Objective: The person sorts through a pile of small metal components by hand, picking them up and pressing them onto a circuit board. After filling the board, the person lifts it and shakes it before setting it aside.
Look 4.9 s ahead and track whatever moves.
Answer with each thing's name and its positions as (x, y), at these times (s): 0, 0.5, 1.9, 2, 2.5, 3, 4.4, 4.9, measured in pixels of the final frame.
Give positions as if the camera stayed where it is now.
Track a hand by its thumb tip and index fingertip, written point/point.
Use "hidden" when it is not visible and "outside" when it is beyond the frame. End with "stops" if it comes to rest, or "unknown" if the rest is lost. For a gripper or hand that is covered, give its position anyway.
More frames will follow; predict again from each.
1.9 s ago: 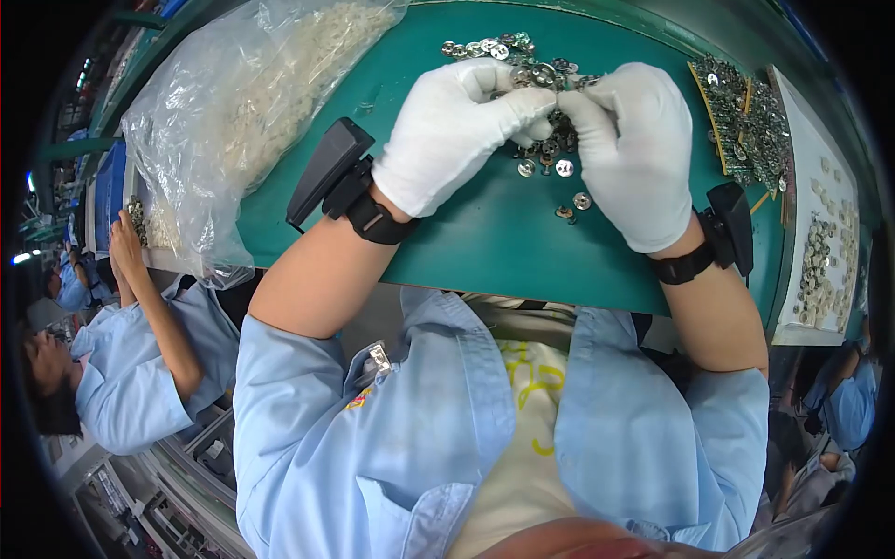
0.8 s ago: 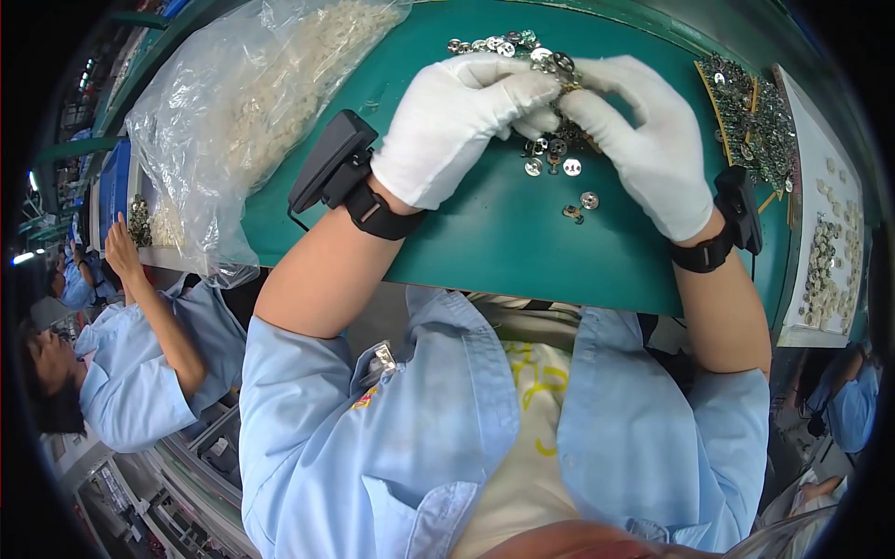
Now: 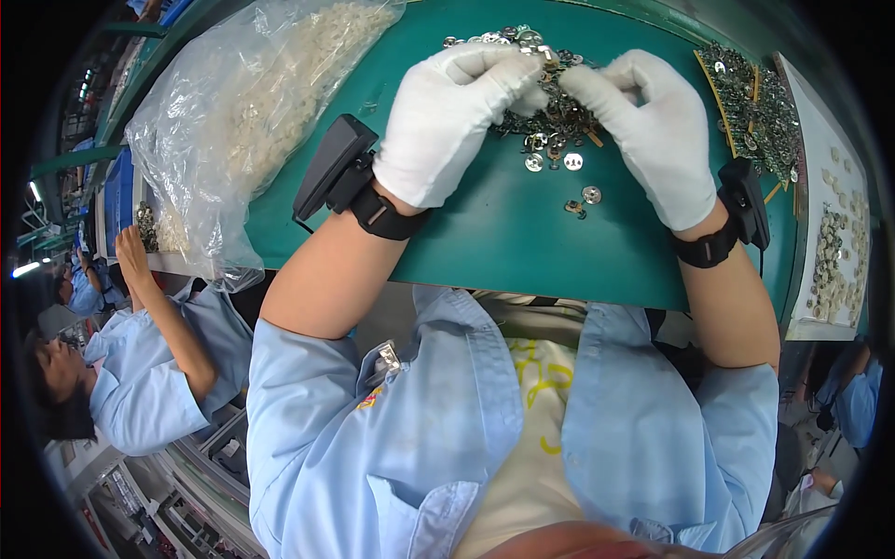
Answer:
circuit board strip with metal discs: (551, 67) (559, 65) (567, 94) (569, 97) (571, 104) (566, 99) (537, 86) (531, 78)
left hand: (535, 71)/(540, 78) (543, 83)/(547, 71) (563, 123)/(553, 109) (568, 130)/(554, 113) (568, 133)/(551, 118) (566, 125)/(550, 113) (549, 89)/(560, 56) (554, 86)/(559, 49)
right hand: (584, 89)/(592, 86) (573, 82)/(568, 58) (553, 122)/(566, 127) (553, 120)/(564, 127) (553, 125)/(564, 131) (560, 120)/(561, 133) (587, 67)/(586, 60) (577, 88)/(569, 70)

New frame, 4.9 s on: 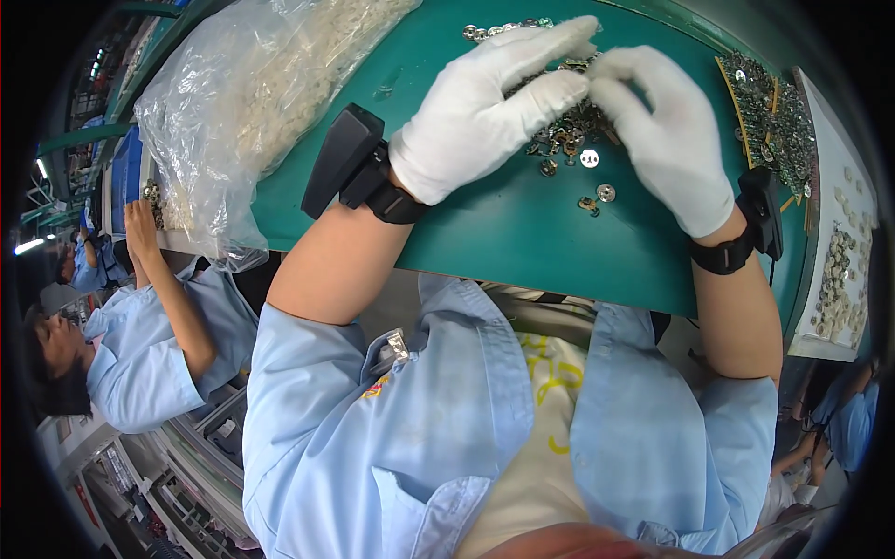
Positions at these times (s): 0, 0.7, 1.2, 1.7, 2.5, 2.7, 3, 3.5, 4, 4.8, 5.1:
circuit board strip with metal discs: (562, 73) (492, 98) (494, 110) (494, 110) hidden hidden hidden hidden hidden hidden hidden
circuit board strip with metal discs: hidden (518, 43) (529, 45) (554, 55) (593, 75) (598, 76) (591, 77) (579, 85) (595, 102) (544, 78) (551, 86)
left hand: (586, 83)/(592, 46) (495, 80)/(473, 54) (495, 43)/(482, 34) (535, 66)/(537, 40) (560, 80)/(567, 75) (561, 77)/(571, 75) (547, 66)/(557, 63) (548, 73)/(559, 72) (588, 117)/(589, 117) (556, 97)/(554, 80) (564, 103)/(569, 81)
right hand: (606, 87)/(599, 68) (607, 79)/(595, 61) (608, 69)/(600, 48) (619, 70)/(608, 51) (647, 68)/(626, 69) (643, 67)/(634, 65) (643, 67)/(615, 75) (607, 92)/(591, 88) (615, 107)/(603, 101) (596, 78)/(581, 52) (595, 87)/(584, 61)

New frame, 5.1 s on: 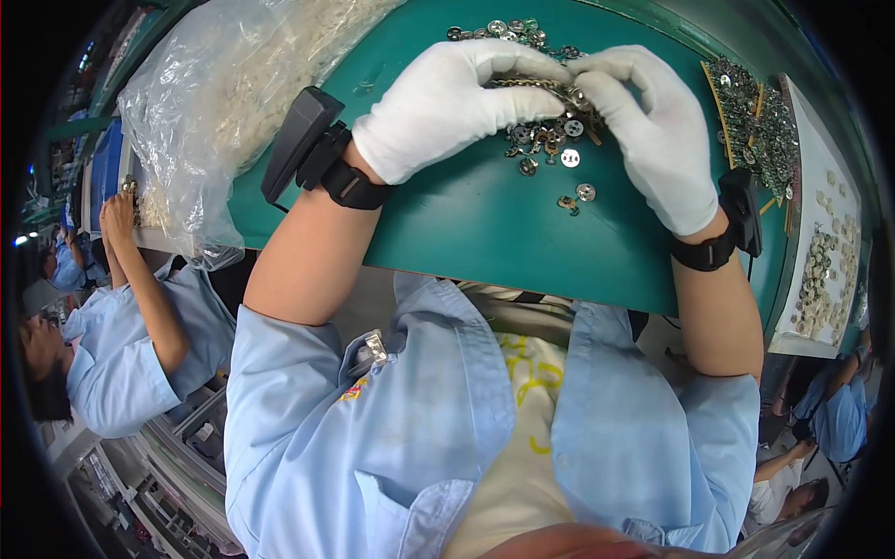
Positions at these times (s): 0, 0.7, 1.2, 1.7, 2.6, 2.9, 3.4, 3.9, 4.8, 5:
circuit board strip with metal discs: (543, 87) (553, 87) (568, 82) (561, 79) (565, 84) (564, 97) (561, 86) (555, 113) (562, 92) (545, 84)
left hand: (556, 104)/(560, 82) (571, 110)/(579, 75) (549, 84)/(555, 77) (546, 78)/(550, 72) (554, 84)/(552, 76) (555, 100)/(551, 92) (555, 86)/(548, 84) (557, 109)/(540, 107) (541, 99)/(545, 85) (552, 89)/(555, 71)
right hand: (587, 88)/(577, 62) (586, 101)/(566, 81) (588, 92)/(574, 83) (574, 94)/(566, 75) (579, 94)/(574, 84) (581, 99)/(572, 96) (578, 92)/(567, 90) (564, 122)/(561, 118) (577, 104)/(576, 87) (586, 92)/(578, 70)

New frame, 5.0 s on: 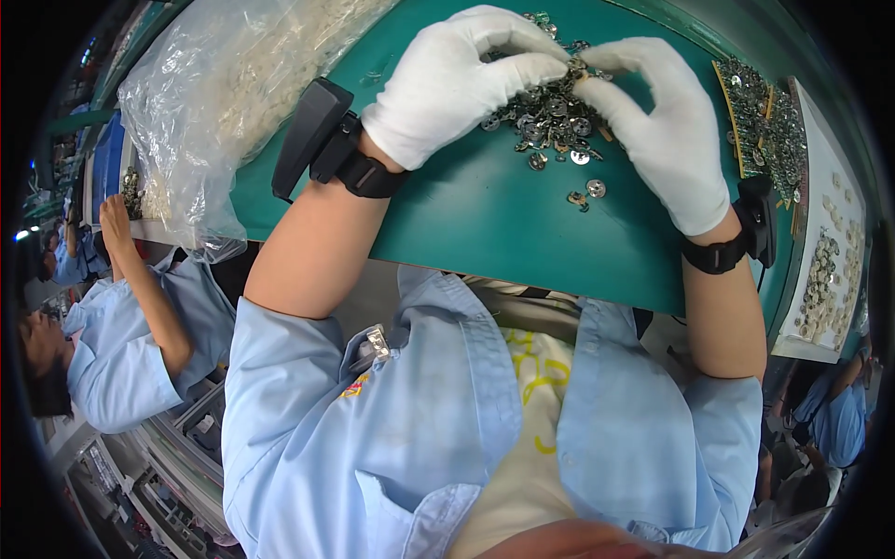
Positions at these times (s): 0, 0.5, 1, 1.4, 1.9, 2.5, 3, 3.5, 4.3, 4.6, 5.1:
circuit board strip with metal discs: (562, 75) (487, 91) (496, 92) hidden hidden hidden hidden hidden hidden hidden hidden
circuit board strip with metal discs: hidden (505, 31) (529, 35) (600, 87) (554, 54) (566, 72) (582, 114) (569, 80) (572, 84) (574, 102) (565, 88)
left hand: (570, 81)/(572, 63) (477, 79)/(464, 54) (503, 55)/(482, 43) (601, 110)/(612, 85) (512, 41)/(529, 47) (536, 78)/(549, 68) (574, 116)/(582, 114) (562, 95)/(555, 84) (552, 87)/(573, 72) (550, 90)/(554, 84) (546, 74)/(547, 69)
right hand: (603, 85)/(595, 63) (606, 68)/(594, 52) (608, 74)/(599, 54) (651, 109)/(640, 94) (612, 78)/(595, 62) (602, 87)/(589, 78) (596, 107)/(577, 96) (609, 90)/(599, 69) (595, 98)/(587, 82) (602, 111)/(586, 101) (592, 104)/(582, 85)

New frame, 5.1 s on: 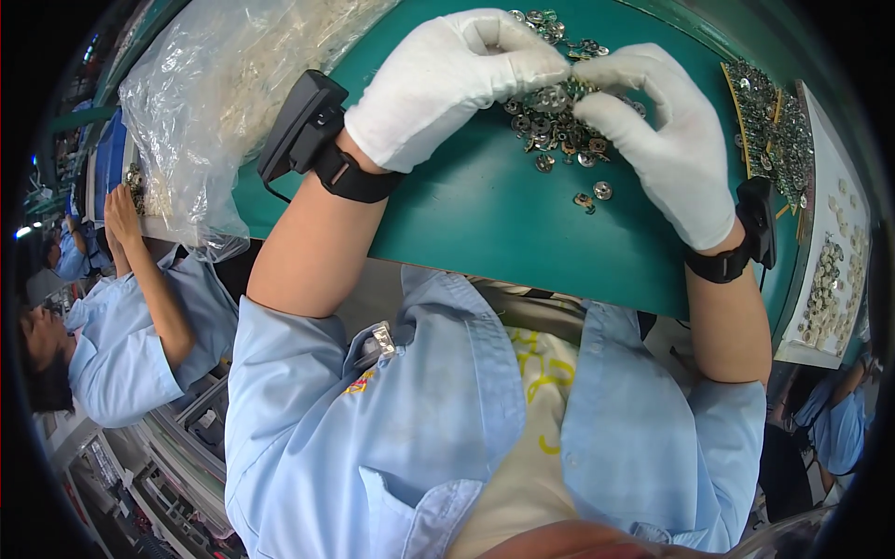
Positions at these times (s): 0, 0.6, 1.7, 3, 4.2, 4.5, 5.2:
circuit board strip with metal discs: (568, 84) (570, 77) (535, 75) hidden hidden hidden hidden
circuit board strip with metal discs: hidden hidden hidden (563, 58) (563, 55) (564, 68) (579, 74)
left hand: (549, 70)/(550, 65) (555, 101)/(558, 90) (555, 57)/(551, 43) (529, 53)/(523, 38) (547, 53)/(550, 34) (534, 61)/(535, 49) (563, 81)/(563, 74)
right hand: (595, 100)/(586, 81) (594, 97)/(586, 83) (614, 67)/(596, 48) (607, 83)/(598, 62) (608, 78)/(584, 57) (597, 88)/(584, 71) (606, 84)/(596, 74)

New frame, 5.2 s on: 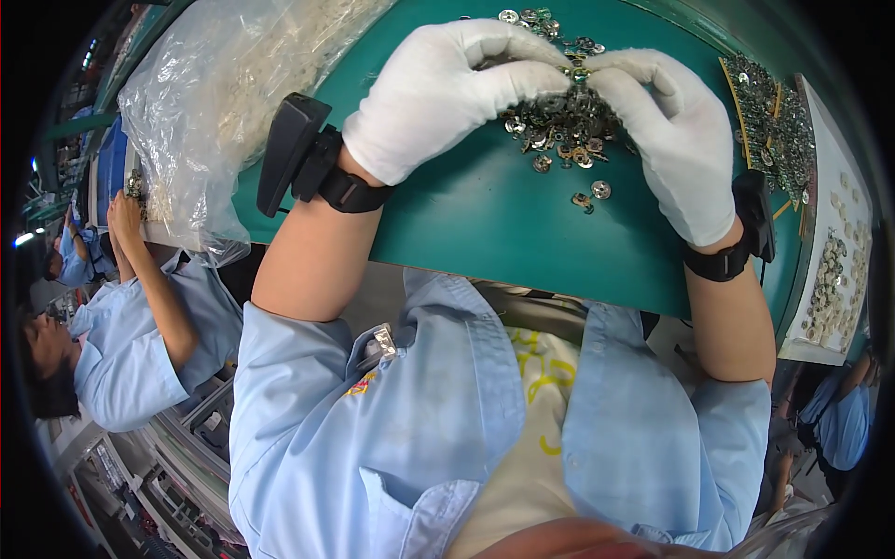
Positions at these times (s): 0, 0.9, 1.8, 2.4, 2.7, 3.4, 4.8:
circuit board strip with metal discs: (576, 74) (587, 113) (587, 87) (584, 76) (595, 97) (581, 92) (590, 104)
left hand: (559, 82)/(560, 75) (584, 120)/(582, 107) (581, 100)/(577, 81) (569, 85)/(577, 78) (583, 109)/(585, 97) (567, 101)/(568, 89) (574, 110)/(580, 112)
right hand: (604, 84)/(594, 73) (602, 103)/(583, 95) (602, 111)/(592, 95) (612, 103)/(600, 87) (617, 118)/(607, 97) (601, 109)/(593, 85) (607, 103)/(580, 91)

